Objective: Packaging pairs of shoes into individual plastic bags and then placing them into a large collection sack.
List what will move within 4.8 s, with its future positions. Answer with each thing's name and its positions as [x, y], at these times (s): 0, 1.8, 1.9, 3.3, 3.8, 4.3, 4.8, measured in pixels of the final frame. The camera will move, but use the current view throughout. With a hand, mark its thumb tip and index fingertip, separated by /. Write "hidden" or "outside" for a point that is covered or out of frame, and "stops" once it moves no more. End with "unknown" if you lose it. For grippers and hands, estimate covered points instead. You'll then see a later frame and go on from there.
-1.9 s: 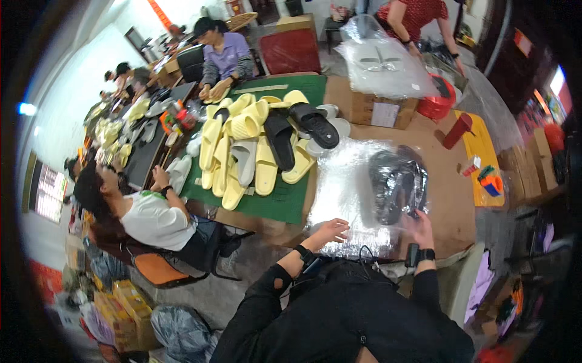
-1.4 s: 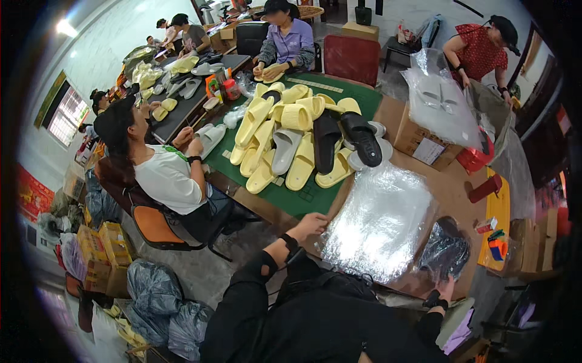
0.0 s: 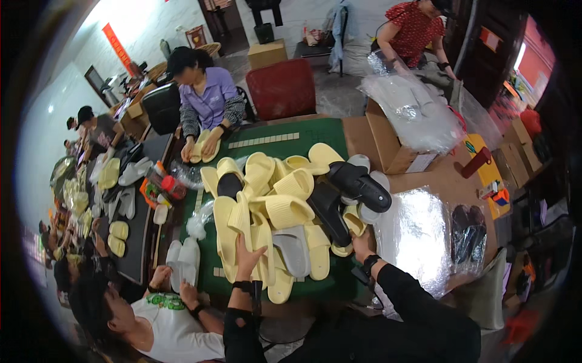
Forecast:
pair of yellow slippers: hidden [333, 193] [333, 193] [383, 240] [374, 164] [375, 180] [375, 180]
single yellow slipper: [240, 223] [283, 190] [284, 193] [341, 224] [336, 206] stops
single yellow slipper: [283, 210] [329, 130] [332, 125] [330, 159] stops
left hand: [268, 247]/[246, 230] [284, 201]/[266, 186] [280, 211]/[263, 198] [337, 263]/[336, 245] [293, 211]/[277, 201] [254, 245]/[243, 240] [277, 227]/[269, 224]
right hand: [354, 231]/[362, 223] [354, 136]/[353, 135] [355, 133]/[354, 131] [385, 235]/[379, 229] [382, 189]/[386, 176] [366, 257]/[373, 243] [360, 252]/[365, 241]

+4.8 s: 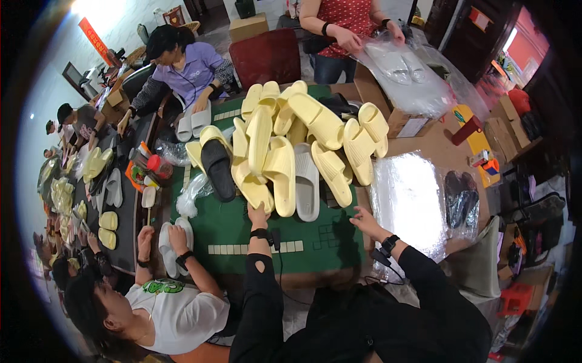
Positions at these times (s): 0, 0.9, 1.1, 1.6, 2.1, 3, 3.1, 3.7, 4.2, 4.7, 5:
pair of yellow slippers: [366, 142] [379, 129] [425, 168] [418, 225] [416, 225] [436, 266] [435, 266] [442, 268] [449, 247] [455, 240] [448, 238]
left hand: [263, 202]/[255, 200] [355, 273]/[357, 265] [387, 258]/[394, 245] [392, 262]/[393, 251] [390, 268]/[394, 259] [387, 244]/[390, 236] [387, 243]/[389, 235] [387, 239]/[388, 232] [411, 226]/[409, 215] [413, 236]/[419, 221] [420, 244]/[429, 231]
right hand: [351, 218]/[354, 207] [401, 133]/[385, 128] [442, 172]/[427, 168] [426, 214]/[417, 214] [409, 234]/[405, 226] [438, 265]/[431, 263] [438, 265]/[431, 264] [443, 265]/[434, 263] [443, 244]/[438, 239] [438, 243]/[439, 238] [428, 242]/[431, 232]

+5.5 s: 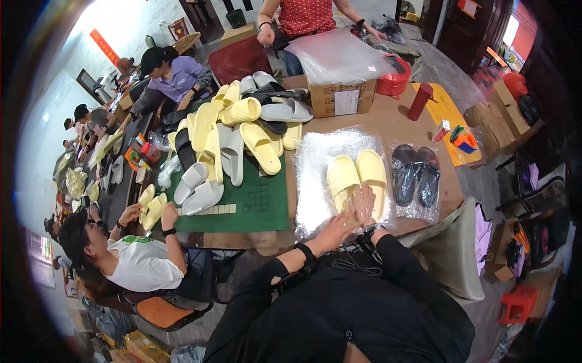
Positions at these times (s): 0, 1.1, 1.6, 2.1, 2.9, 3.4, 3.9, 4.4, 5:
pair of yellow slippers: [357, 184] [345, 180] [345, 180] [345, 180] [345, 180] [345, 180] [345, 178] [339, 170] [339, 142]
clear plastic bag: [344, 184] [343, 185] [343, 187] [342, 186] [344, 191] [344, 188] [343, 188] [342, 179] [339, 153]
left hand: [348, 230]/[361, 221] [339, 237]/[337, 232] [337, 237]/[333, 234] [335, 238]/[333, 234] [329, 224]/[326, 228] [331, 223]/[329, 228] [331, 221]/[330, 224] [310, 194]/[312, 197] [290, 140]/[293, 146]
right hand: [354, 197]/[358, 186] [348, 230]/[347, 224] [365, 227]/[366, 223] [358, 221]/[361, 213] [407, 200]/[407, 201] [380, 201]/[388, 198] [380, 203]/[385, 202] [378, 184]/[379, 188] [390, 129]/[390, 135]

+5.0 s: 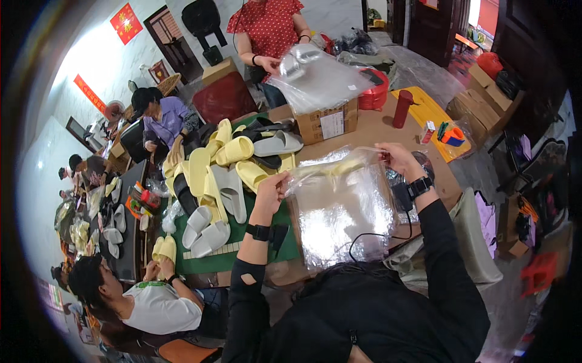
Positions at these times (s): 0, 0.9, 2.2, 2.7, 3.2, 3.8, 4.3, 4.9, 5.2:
pair of yellow slippers: [332, 169] [338, 187] [337, 203] [337, 226] [337, 236] [345, 236] [354, 230] [357, 223] [368, 193]
clear plastic bag: [334, 177] [340, 188] [341, 207] [344, 229] [344, 239] [350, 240] [355, 234] [357, 226] [365, 201]
left hand: [285, 173]/[289, 178] [283, 182]/[286, 187] [291, 219]/[295, 219] [302, 263]/[305, 263] [312, 286]/[307, 281] [325, 288]/[331, 275] [335, 276]/[340, 263] [342, 275]/[350, 261] [332, 260]/[336, 247]
right hand: [377, 144]/[379, 149] [389, 154]/[389, 162] [390, 188]/[388, 193] [400, 223]/[400, 227] [400, 246]/[403, 246] [403, 247]/[401, 249] [389, 248]/[381, 255] [376, 237]/[373, 238] [390, 214]/[386, 211]

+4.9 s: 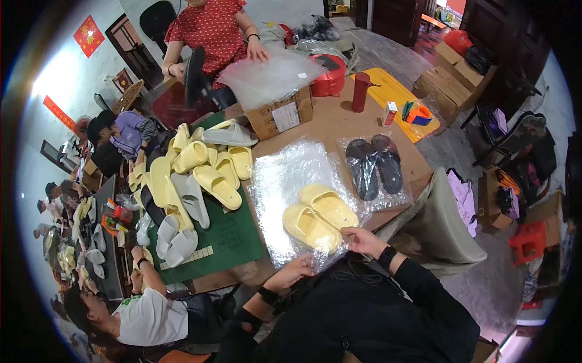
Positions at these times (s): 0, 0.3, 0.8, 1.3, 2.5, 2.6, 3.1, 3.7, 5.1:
pair of yellow slippers: [320, 218] [329, 185] [369, 147] [351, 146] stops
clear plastic bag: [321, 221] [327, 193] [370, 153] [352, 151] stops
left hand: [311, 272]/[318, 257] [302, 256]/[304, 243] [309, 258]/[309, 245] [307, 261]/[308, 253] [236, 242]/[231, 232] [246, 251]/[239, 238] [255, 254]/[248, 238] unknown
right hand: [343, 229]/[340, 230] [355, 205]/[350, 202] [382, 159]/[378, 159] [483, 235]/[412, 278] [109, 337]/[102, 334] [109, 355]/[100, 344] unknown

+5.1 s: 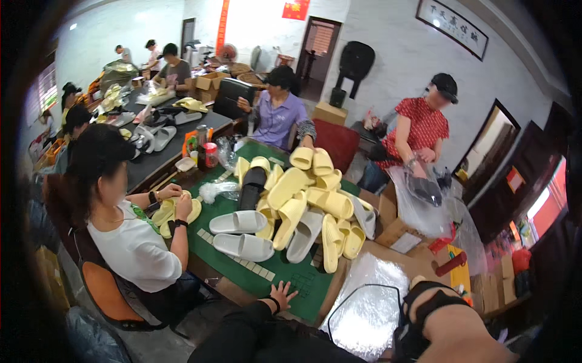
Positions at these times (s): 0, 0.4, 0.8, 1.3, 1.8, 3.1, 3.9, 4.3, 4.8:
pair of light gray slippers: [241, 235] [241, 235] [241, 235] [241, 235] [242, 237] [365, 306] [370, 305] [369, 303] [373, 307]
clear plastic bag: [368, 307] [368, 307] [368, 307] [368, 307] [368, 307] [366, 309] [369, 309] [376, 304] [382, 301]
left hand: [290, 308]/[297, 292] [290, 307]/[296, 292] [290, 305]/[297, 289] [262, 243]/[241, 230] [250, 238]/[237, 225] [335, 316]/[338, 314] [335, 322]/[327, 317] [334, 323]/[335, 319] unknown

